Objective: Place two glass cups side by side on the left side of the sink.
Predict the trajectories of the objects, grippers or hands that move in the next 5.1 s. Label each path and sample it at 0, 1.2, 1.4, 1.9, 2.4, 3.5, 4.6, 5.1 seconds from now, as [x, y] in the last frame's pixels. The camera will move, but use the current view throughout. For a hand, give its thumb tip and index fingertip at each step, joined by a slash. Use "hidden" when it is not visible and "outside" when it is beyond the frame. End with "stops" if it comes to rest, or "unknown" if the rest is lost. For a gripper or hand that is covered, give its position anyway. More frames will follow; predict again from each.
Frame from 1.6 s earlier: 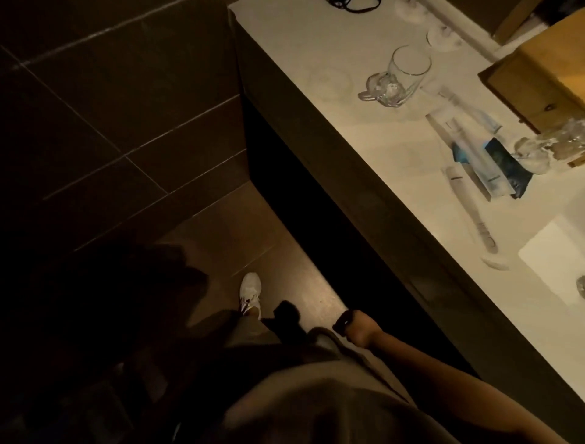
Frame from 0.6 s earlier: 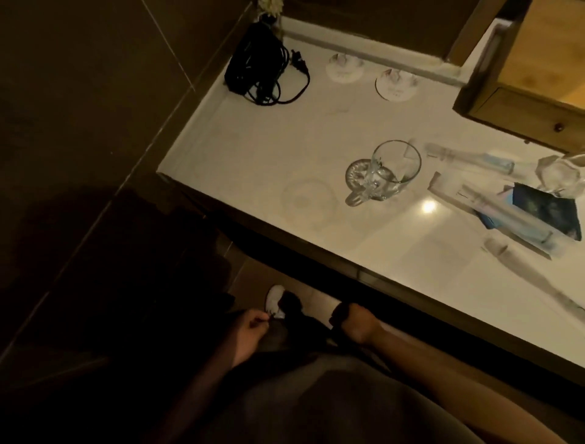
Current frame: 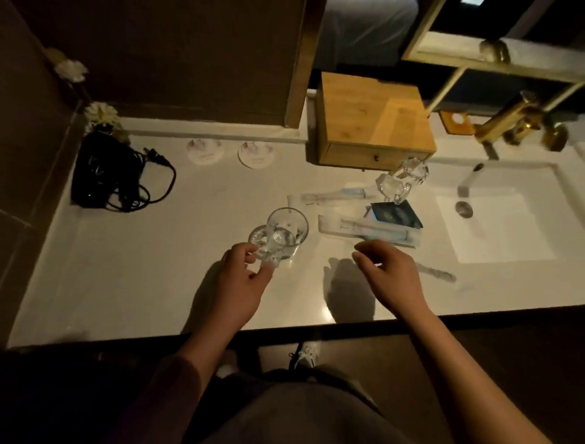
clear glass mug: [282, 234] [246, 216] [235, 220] [233, 223] [236, 221] [238, 221] [194, 189] [190, 139]
clear glass mug: [408, 176] [362, 173] [307, 194] [291, 221] [302, 219] [301, 219] [272, 184] [262, 145]
left hand: [274, 262]/[261, 248] [238, 241]/[240, 235] [226, 245]/[228, 239] [225, 249]/[228, 242] [227, 247]/[232, 242] [234, 246]/[237, 249] [191, 212]/[195, 216] [185, 159]/[188, 162]
right hand: [355, 252]/[352, 246] [381, 192]/[369, 192] [329, 218]/[324, 217] [310, 240]/[302, 243] [303, 248]/[293, 252] [310, 237]/[313, 243] [285, 196]/[289, 203] [274, 153]/[279, 161]

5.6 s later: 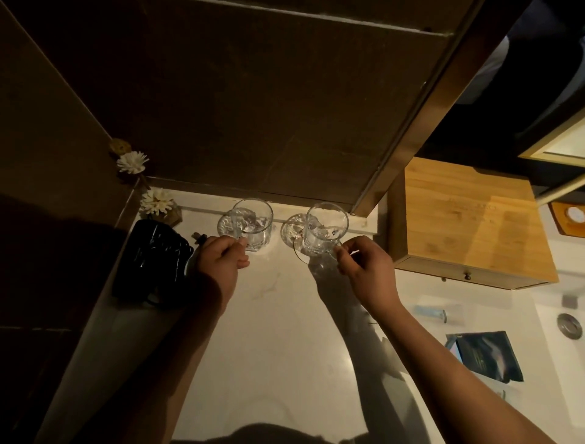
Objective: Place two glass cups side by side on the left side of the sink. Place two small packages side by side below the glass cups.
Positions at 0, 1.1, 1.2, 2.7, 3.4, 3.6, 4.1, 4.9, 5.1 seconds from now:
left hand: [242, 239]/[245, 246] [232, 256]/[240, 250] [231, 255]/[239, 248] [253, 257]/[255, 257] [253, 256]/[255, 256] [254, 255]/[255, 257] [252, 257]/[255, 256] [327, 356]/[341, 353] [432, 400]/[435, 364]
right hand: [339, 247]/[341, 257] [328, 253]/[326, 263] [325, 255]/[324, 265] [315, 255]/[316, 269] [319, 254]/[319, 265] [318, 257]/[319, 269] [317, 256]/[318, 269] [451, 357]/[447, 354] [513, 391]/[506, 375]

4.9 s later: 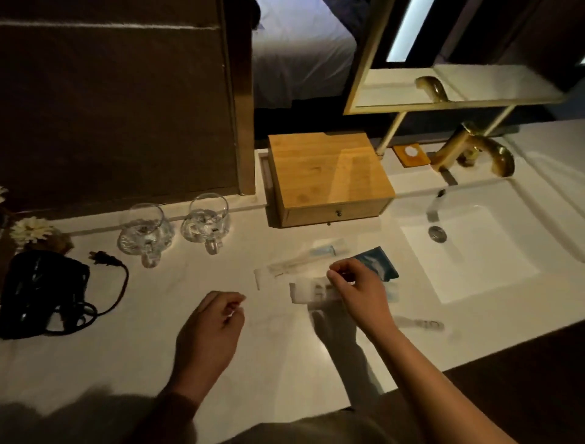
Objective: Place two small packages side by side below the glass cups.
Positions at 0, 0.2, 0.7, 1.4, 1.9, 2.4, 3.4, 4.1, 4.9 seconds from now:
small blue and pink package: [345, 278] [345, 278] [345, 278] [331, 285] [209, 319] [156, 317] [164, 307] [163, 289] [162, 283]
small dark sachet: [377, 265] [377, 265] [377, 265] [369, 275] [294, 270] [215, 303] [219, 292] [215, 277] [215, 273]
long wrapped toothbrush package: [334, 290] [350, 292] [358, 318] [350, 320] stops
left hand: [238, 310]/[246, 301] [324, 307]/[323, 282] [347, 294]/[340, 291] [337, 296]/[322, 280] [221, 329]/[204, 316] [168, 325]/[132, 303] [170, 338]/[166, 314] [171, 317]/[164, 293] [169, 312]/[163, 288]
right hand: [330, 271]/[328, 270] [382, 280]/[377, 272] [386, 287]/[383, 290] [375, 277]/[384, 271] [306, 270]/[300, 270] [223, 337]/[222, 313] [223, 325]/[222, 302] [215, 301]/[221, 275] [218, 296]/[218, 274]

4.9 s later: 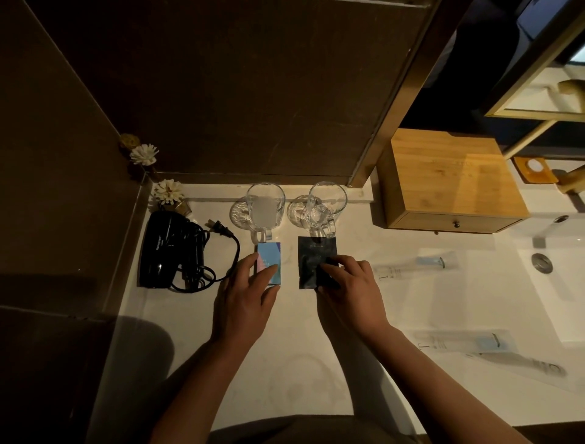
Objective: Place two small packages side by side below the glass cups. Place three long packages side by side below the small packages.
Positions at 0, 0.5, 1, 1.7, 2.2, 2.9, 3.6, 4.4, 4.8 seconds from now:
long wrapped toothbrush package: [409, 266] [409, 266] [409, 266] [409, 266] [412, 262] [413, 292] [276, 340] [268, 351] [269, 349]
long wrapped toothbrush package: [459, 341] [459, 341] [459, 341] [459, 341] [454, 344] [451, 343] [407, 344] [327, 374] [329, 373]
left hand: [273, 292]/[271, 267] [271, 291]/[270, 270] [269, 292]/[269, 270] [325, 337]/[332, 321] [409, 283]/[405, 262] [400, 299]/[408, 304] [270, 375]/[266, 377] [262, 381]/[269, 354] [270, 396]/[272, 362]
right hand: [323, 287]/[324, 265] [325, 284]/[324, 265] [326, 283]/[324, 265] [418, 336]/[416, 319] [487, 347]/[484, 315] [492, 343]/[491, 341] [454, 352]/[444, 328] [373, 340]/[362, 331] [362, 351]/[371, 333]

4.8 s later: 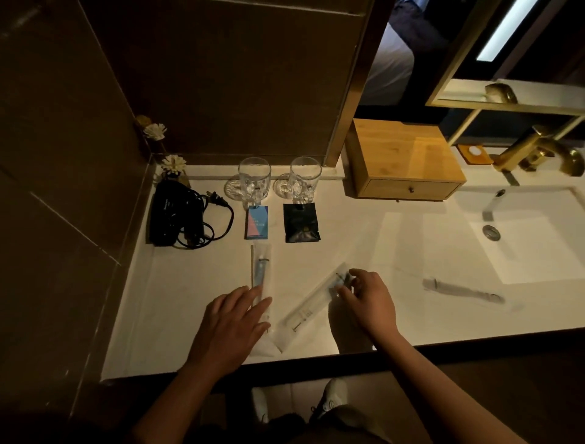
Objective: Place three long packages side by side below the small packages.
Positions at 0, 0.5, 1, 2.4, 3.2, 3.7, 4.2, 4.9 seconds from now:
long wrapped toothbrush package: [261, 291] [259, 303] [258, 312] [258, 306] stops
long wrapped toothbrush package: [313, 307] [315, 303] [323, 310] [288, 305] stops
left hand: [264, 324]/[264, 302] [262, 328]/[257, 306] [262, 317]/[261, 292] [258, 312]/[260, 285] [258, 313]/[260, 285] [248, 309]/[252, 285] [243, 280]/[239, 264] [242, 280]/[238, 264]
right hand: [338, 284]/[346, 272] [327, 282]/[342, 253] [329, 282]/[333, 258] [291, 283]/[292, 274] [292, 283]/[295, 276] [339, 283]/[342, 276] [450, 291]/[451, 263] [447, 285]/[457, 286]

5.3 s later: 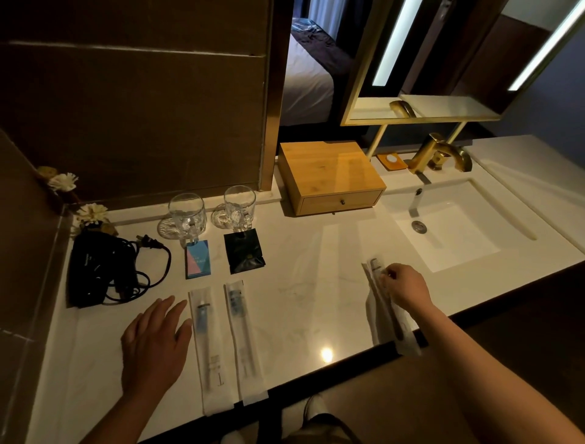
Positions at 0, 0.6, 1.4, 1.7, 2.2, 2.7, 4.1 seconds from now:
long wrapped comb package: [390, 305] [366, 306] [296, 320] [292, 325] [279, 328] stops
left hand: [186, 324]/[181, 310] [188, 325]/[181, 310] [185, 324]/[180, 307] [185, 325]/[181, 309] [184, 325]/[181, 310] [208, 337]/[206, 308] [186, 329]/[182, 312]
right hand: [384, 274]/[387, 285] [356, 288]/[367, 286] [292, 301]/[296, 296] [286, 308]/[292, 303] [273, 310]/[279, 300] [264, 313]/[271, 291] [281, 304]/[283, 292]

